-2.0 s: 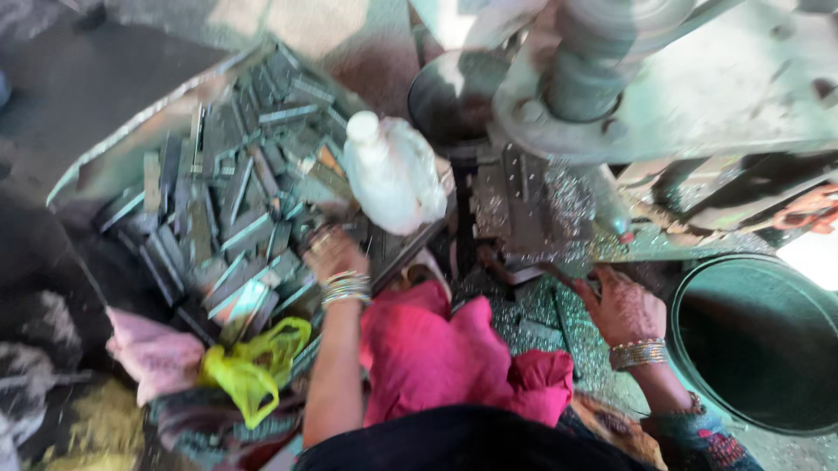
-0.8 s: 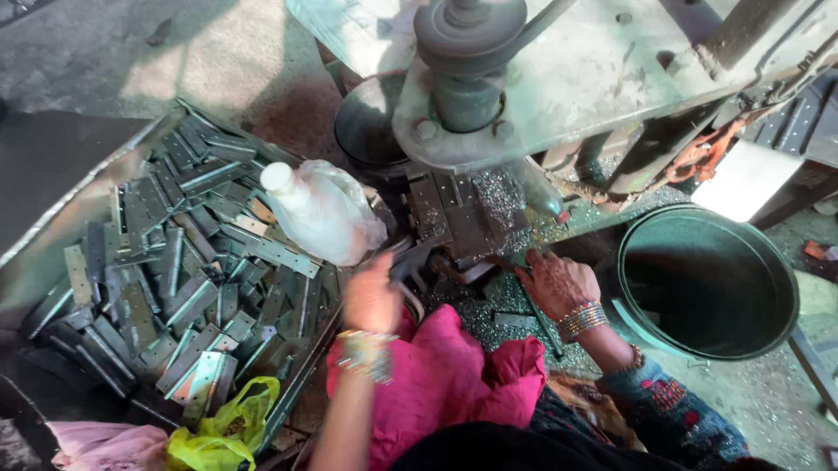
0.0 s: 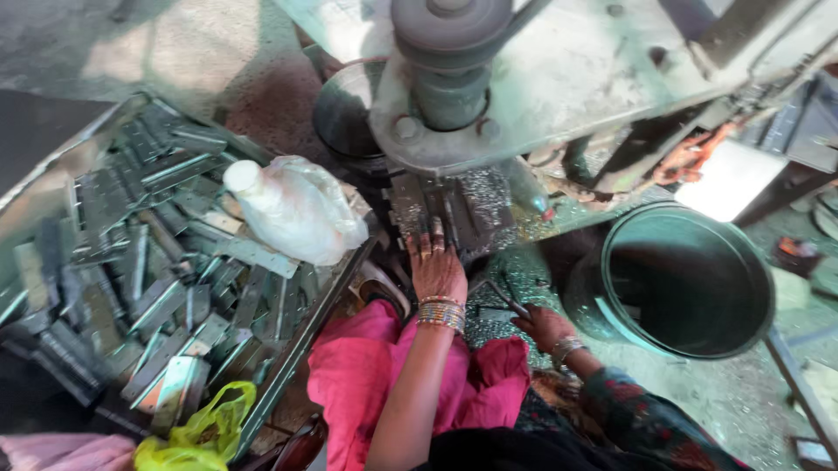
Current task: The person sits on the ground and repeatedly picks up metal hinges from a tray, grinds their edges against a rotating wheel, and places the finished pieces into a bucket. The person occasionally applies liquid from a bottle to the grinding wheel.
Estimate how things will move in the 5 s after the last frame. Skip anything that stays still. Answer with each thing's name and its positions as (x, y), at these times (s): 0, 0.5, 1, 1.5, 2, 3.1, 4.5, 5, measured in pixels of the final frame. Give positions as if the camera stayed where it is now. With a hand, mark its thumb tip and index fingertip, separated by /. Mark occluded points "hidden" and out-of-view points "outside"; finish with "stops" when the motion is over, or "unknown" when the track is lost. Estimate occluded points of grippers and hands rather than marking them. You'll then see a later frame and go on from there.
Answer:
dark metal hinge: (440, 216) (436, 201) (437, 204) (424, 188) (421, 185) (440, 201) (429, 196) (437, 209)
bent metal lever handle: (508, 301) (511, 288) (508, 294) (507, 285) (510, 294) (501, 270) (501, 278) (502, 291)
left hand: (455, 252)/(449, 243) (451, 240)/(444, 231) (450, 229)/(444, 225) (435, 206)/(429, 205) (438, 200)/(432, 196) (457, 223)/(449, 207) (451, 231)/(442, 223) (456, 235)/(442, 231)
right hand: (511, 318)/(523, 309) (513, 314)/(529, 311) (516, 309)/(532, 304) (518, 311)/(533, 306) (517, 315)/(534, 316) (504, 270)/(515, 260) (509, 307)/(522, 300) (509, 306)/(517, 293)

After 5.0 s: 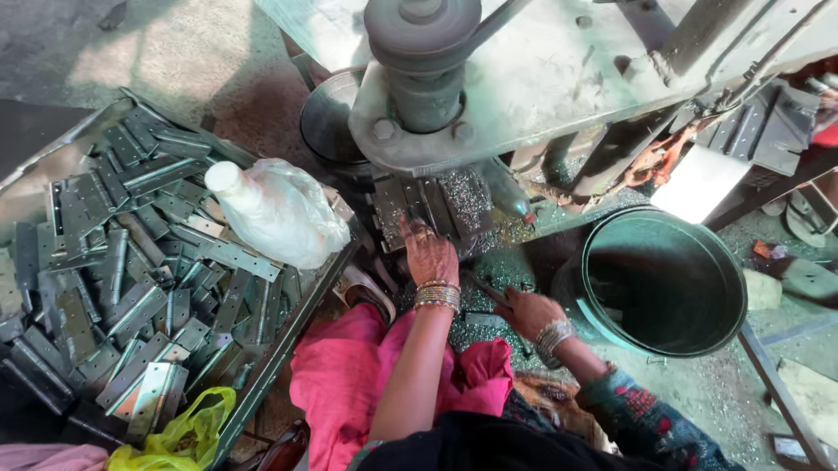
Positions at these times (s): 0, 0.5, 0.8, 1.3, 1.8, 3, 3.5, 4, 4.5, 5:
dark metal hinge: (422, 209) (414, 202) (411, 206) (418, 202) (402, 189) hidden hidden hidden hidden hidden
bent metal lever handle: (487, 290) (483, 279) (484, 297) (492, 299) (493, 298) (485, 277) (486, 273) (486, 272) (489, 269) (495, 271)
left hand: (441, 234)/(428, 231) (435, 230)/(425, 230) (436, 235)/(424, 224) (433, 226)/(425, 214) (428, 209)/(421, 201) (288, 330)/(271, 314) (296, 328)/(281, 310) (292, 324)/(280, 306) (288, 309)/(279, 286) (449, 276)/(451, 256)
right hand: (494, 304)/(502, 292) (493, 298)/(507, 287) (491, 318)/(504, 303) (492, 315)/(503, 305) (495, 322)/(505, 315) (493, 284)/(501, 273) stops

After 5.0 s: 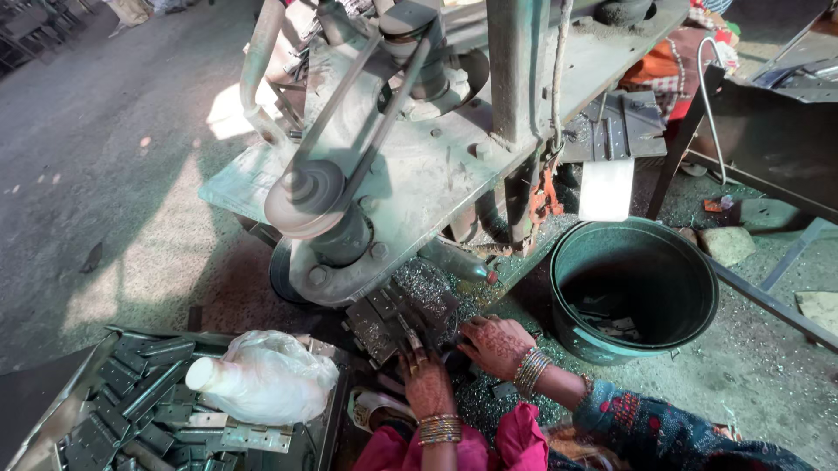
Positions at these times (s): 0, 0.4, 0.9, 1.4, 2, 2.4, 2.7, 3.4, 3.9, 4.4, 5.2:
dark metal hinge: (411, 334) (400, 341) (388, 330) (377, 322) (374, 314) (359, 307) (362, 308) (377, 301) (389, 331) (388, 334) (372, 315)
bent metal lever handle: (456, 340) (451, 349) (455, 358) (468, 362) (481, 375) (474, 361) (483, 371) (449, 354) (441, 360) (441, 354) (477, 368)
left hand: (428, 359)/(423, 341) (420, 358)/(411, 346) (413, 353)/(405, 346) (400, 340)/(391, 334) (395, 326)/(388, 319) (382, 318)/(377, 316) (384, 313)/(380, 306) (398, 305)/(390, 304) (394, 340)/(379, 325) (405, 364)/(400, 354) (395, 331)/(388, 325)
right hand: (461, 350)/(464, 334) (459, 352)/(466, 338) (464, 368)/(474, 345) (491, 382)/(504, 370) (487, 383)/(501, 376) (495, 386)/(505, 374) (491, 383)/(498, 368) (448, 337)/(452, 330) (448, 354)/(457, 342) (452, 364)/(460, 342) (485, 387)/(498, 379)

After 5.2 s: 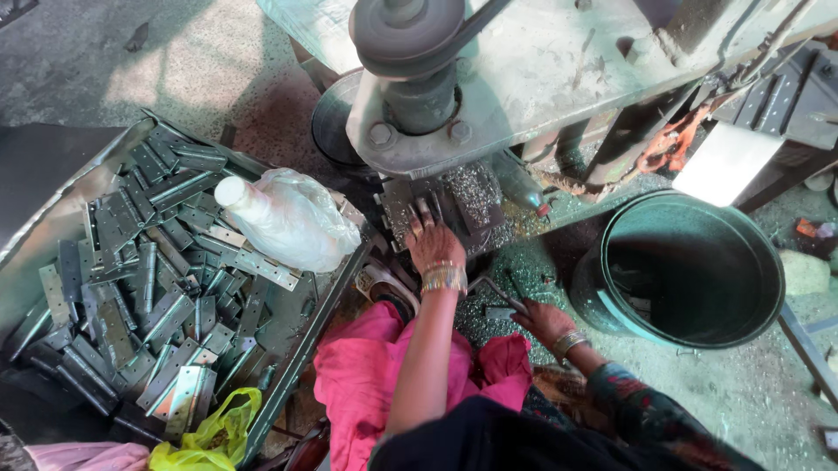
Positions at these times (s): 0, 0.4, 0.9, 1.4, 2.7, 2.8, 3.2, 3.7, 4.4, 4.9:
dark metal hinge: hidden hidden hidden hidden hidden hidden (285, 273) (272, 270) (272, 292) (433, 237)
bent metal lever handle: (507, 300) (504, 298) (509, 297) (516, 308) (489, 271) (494, 270) (499, 267) (514, 262) (499, 270) (494, 288)
left hand: (444, 234)/(438, 225) (447, 235)/(439, 233) (452, 228)/(447, 228) (445, 221)/(440, 218) (290, 281)/(266, 287) (301, 277)/(270, 283) (303, 268)/(284, 278) (284, 274)/(268, 270) (277, 302)/(266, 291) (457, 266)/(449, 239)
right hand: (509, 319)/(523, 317) (514, 314)/(527, 306) (516, 316)/(530, 307) (514, 317)/(529, 310) (508, 261)/(521, 255) (514, 257)/(528, 250) (528, 249)/(538, 251) (545, 240)/(556, 242) (519, 257)/(533, 253) (501, 298)/(517, 285)

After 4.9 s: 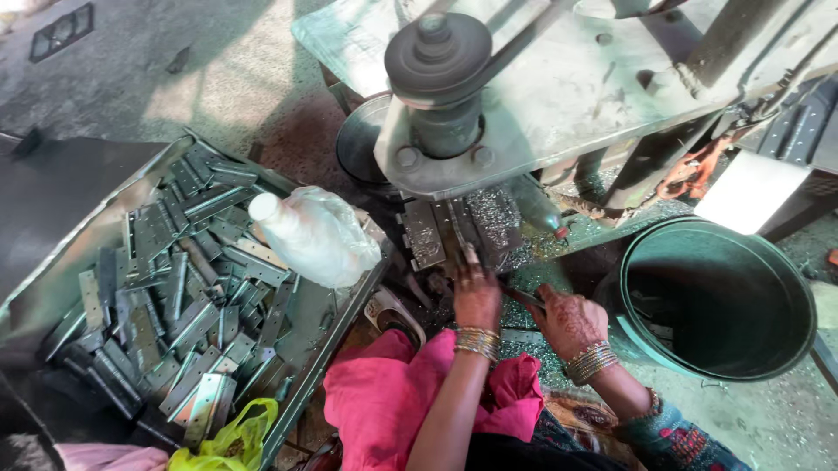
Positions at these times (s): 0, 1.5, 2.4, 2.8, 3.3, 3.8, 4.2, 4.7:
dark metal hinge: (462, 243) (451, 237) (436, 211) (434, 207) (462, 241) (453, 232) stops
bent metal lever handle: (521, 296) (525, 312) (524, 304) (526, 309) (512, 293) (514, 283) (524, 314) (533, 314)
left hand: (484, 273)/(478, 247) (471, 255)/(461, 248) (455, 232)/(451, 228) (454, 225)/(451, 217) (487, 265)/(459, 242) (473, 272)/(469, 258) (471, 262)/(468, 254) (483, 256)/(477, 262)
right hand: (527, 306)/(543, 294) (531, 327)/(546, 320) (536, 330)/(551, 322) (535, 322)/(548, 312) (521, 291)/(528, 281) (523, 288)/(535, 280) (531, 332)/(546, 315) (548, 333)/(559, 324)

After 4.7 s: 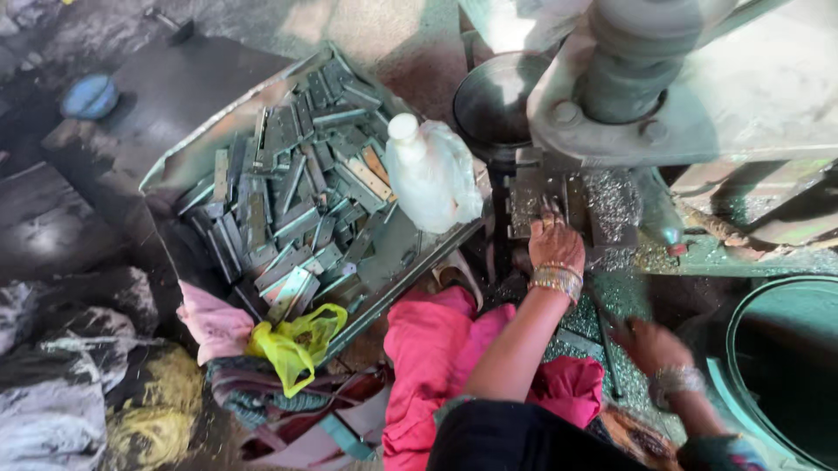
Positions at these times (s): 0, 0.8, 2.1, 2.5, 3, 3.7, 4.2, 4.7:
dark metal hinge: (553, 207) (547, 184) (540, 190) (540, 173) (544, 167) hidden hidden hidden
dark metal hinge: hidden hidden hidden hidden hidden hidden (319, 203) (339, 220)
bent metal lever handle: (605, 314) (600, 309) (629, 298) (613, 292) (610, 302) (601, 267) stops
left hand: (574, 240)/(564, 244) (561, 215)/(557, 211) (551, 218)/(556, 194) (563, 207)/(556, 203) (561, 198)/(554, 196) (335, 226)/(319, 218) (329, 218)/(319, 209) (333, 232)/(316, 222)
right hand: (616, 337)/(629, 332) (600, 326)/(615, 322) (632, 322)/(653, 320) (617, 317)/(636, 313) (613, 329)/(631, 322) (623, 278)/(643, 272) (636, 269)/(654, 278) (628, 271)/(641, 275)

